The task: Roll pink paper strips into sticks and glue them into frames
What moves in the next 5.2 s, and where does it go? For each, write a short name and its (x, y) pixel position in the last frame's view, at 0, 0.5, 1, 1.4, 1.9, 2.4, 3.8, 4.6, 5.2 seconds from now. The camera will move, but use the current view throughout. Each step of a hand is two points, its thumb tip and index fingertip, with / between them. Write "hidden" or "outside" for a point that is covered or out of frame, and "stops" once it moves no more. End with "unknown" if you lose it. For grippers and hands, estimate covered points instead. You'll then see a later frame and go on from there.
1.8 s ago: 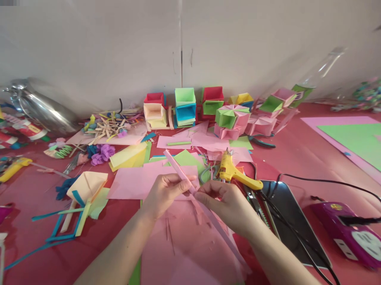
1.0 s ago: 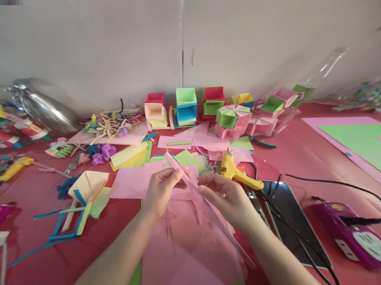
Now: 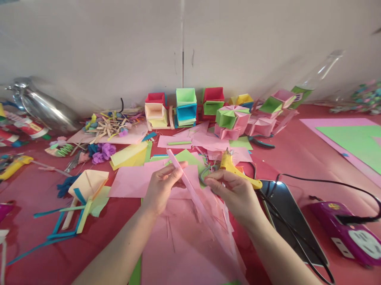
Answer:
folded pink paper strip: (199, 203) (201, 205) (202, 206) (203, 204) (207, 206) (205, 207) (205, 211) (193, 196) (191, 201)
left hand: (182, 169)/(187, 163) (184, 170)/(189, 164) (185, 171)/(190, 165) (186, 172)/(191, 165) (197, 184)/(195, 167) (193, 179)/(184, 162) (210, 195)/(205, 198) (196, 197)/(191, 200) (197, 207)/(197, 215)
right hand: (208, 179)/(207, 182) (211, 176)/(213, 190) (222, 167)/(226, 188) (200, 185)/(201, 172) (200, 189)/(203, 175) (198, 189)/(202, 175) (205, 172)/(210, 160) (209, 169)/(214, 182) (230, 159)/(212, 165)

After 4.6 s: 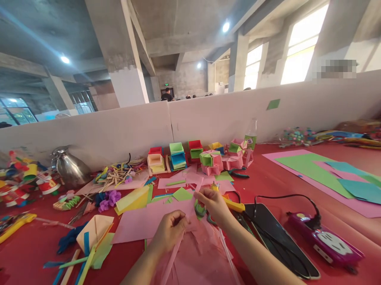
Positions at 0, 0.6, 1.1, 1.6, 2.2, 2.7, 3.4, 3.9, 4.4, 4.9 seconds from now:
folded pink paper strip: (187, 218) (186, 223) (185, 210) (190, 223) (185, 221) (186, 222) (184, 225) (171, 224) (172, 223) (167, 240)
left hand: (190, 216)/(187, 226) (191, 226)/(194, 240) (184, 212)/(190, 225) (178, 202)/(175, 212) (168, 202)/(170, 215) (173, 208)/(173, 206) (177, 212)/(179, 201) (164, 198)/(166, 201) (166, 201)/(168, 200) (166, 220)/(164, 222)
right hand: (194, 191)/(201, 203) (206, 182)/(198, 191) (197, 190)/(193, 191) (186, 219)/(183, 198) (181, 218)/(181, 194) (181, 215)/(181, 196) (179, 224)/(179, 198) (180, 224)/(167, 221) (178, 231)/(168, 230) (171, 246)/(167, 254)

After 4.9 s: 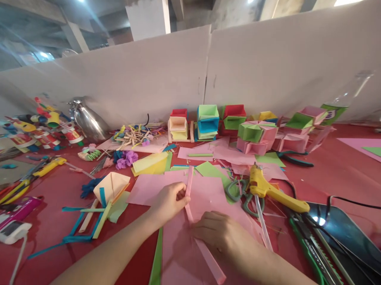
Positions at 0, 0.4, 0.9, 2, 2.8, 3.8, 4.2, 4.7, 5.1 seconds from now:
folded pink paper strip: (191, 222) (190, 225) (194, 233) (196, 237) (198, 237) (196, 250) (198, 246) (191, 251) (207, 263)
left hand: (189, 196)/(187, 199) (186, 202)/(186, 200) (186, 202)/(186, 202) (190, 205)/(187, 203) (194, 207)/(198, 206) (194, 212)/(190, 216) (195, 214)/(195, 220) (195, 215)/(195, 219) (196, 215)/(192, 220)
right hand: (198, 233)/(190, 238) (198, 235)/(190, 241) (205, 242)/(197, 243) (206, 248)/(199, 250) (200, 236)/(208, 249) (200, 253)/(200, 259) (198, 250)/(202, 256) (198, 254)/(203, 248) (210, 221)/(207, 224)

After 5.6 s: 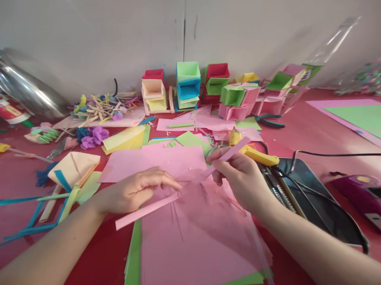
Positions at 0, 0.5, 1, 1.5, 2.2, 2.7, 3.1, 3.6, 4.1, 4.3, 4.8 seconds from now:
folded pink paper strip: (187, 188) (174, 194) (173, 207) (176, 206) (175, 204) (176, 202) (182, 211) (179, 206) (178, 197) (180, 194) (187, 200)
left hand: (160, 194)/(184, 198) (152, 195)/(158, 201) (156, 202)/(162, 206) (157, 204)/(160, 212) (160, 204)/(161, 212) (158, 192)/(169, 212) (177, 207)/(177, 221) (176, 210)/(201, 202) (177, 197)/(190, 176) (177, 197)/(189, 172) (191, 211)/(198, 176)
right hand: (214, 162)/(212, 159) (200, 194)/(192, 196) (193, 205)/(187, 217) (195, 203)/(190, 212) (192, 200)/(188, 205) (194, 200)/(189, 205) (188, 208)/(188, 208) (189, 199)/(185, 199) (194, 190)/(184, 188) (194, 196)/(184, 184) (196, 190)/(181, 187)

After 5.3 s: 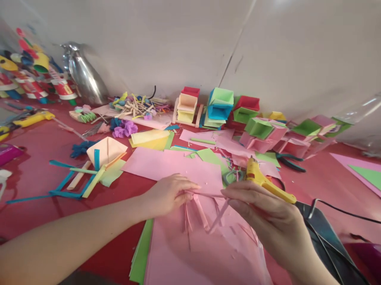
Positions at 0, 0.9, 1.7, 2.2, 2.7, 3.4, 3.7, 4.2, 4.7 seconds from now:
folded pink paper strip: (206, 215) (203, 219) (203, 219) (202, 218) (199, 226) (198, 222) (198, 211) (203, 215) (201, 212)
left hand: (196, 195)/(203, 189) (195, 195)/(190, 202) (196, 195)/(190, 201) (194, 189)/(192, 195) (196, 190)/(191, 196) (194, 189)/(189, 193) (196, 190)/(194, 190) (202, 193)/(213, 190) (198, 196)/(214, 188)
right hand: (230, 200)/(220, 195) (225, 207)/(216, 202) (224, 209)/(215, 202) (220, 208)/(210, 199) (212, 235)/(204, 235) (201, 231)/(203, 243) (202, 223)/(209, 238) (202, 227)/(205, 240) (203, 221)/(207, 239)

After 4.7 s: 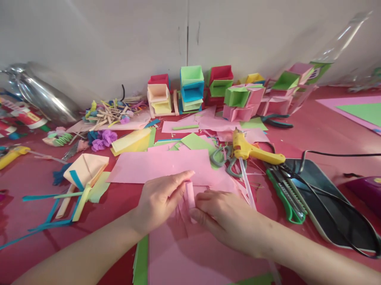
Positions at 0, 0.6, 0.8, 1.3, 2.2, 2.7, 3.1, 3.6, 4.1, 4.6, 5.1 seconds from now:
folded pink paper strip: (189, 199) (183, 194) (168, 186) (168, 199) (166, 202) (167, 200) (173, 193) (178, 194) (176, 195) (178, 197) (170, 202)
left hand: (183, 185)/(194, 173) (175, 179)/(185, 170) (148, 158)/(160, 155) (150, 163)/(163, 163) (150, 166)/(162, 170) (149, 165)/(161, 168) (161, 160)/(173, 163) (171, 165)/(183, 168) (170, 164)/(183, 169) (170, 166)/(183, 172) (152, 170)/(167, 173)
right hand: (193, 208)/(202, 223) (192, 208)/(196, 215) (203, 182)/(199, 181) (196, 200)/(187, 191) (195, 205)/(193, 203) (200, 197)/(197, 201) (193, 212)/(178, 204) (195, 233)/(176, 235) (190, 236)/(170, 228) (191, 248)/(174, 236) (195, 197)/(190, 192)

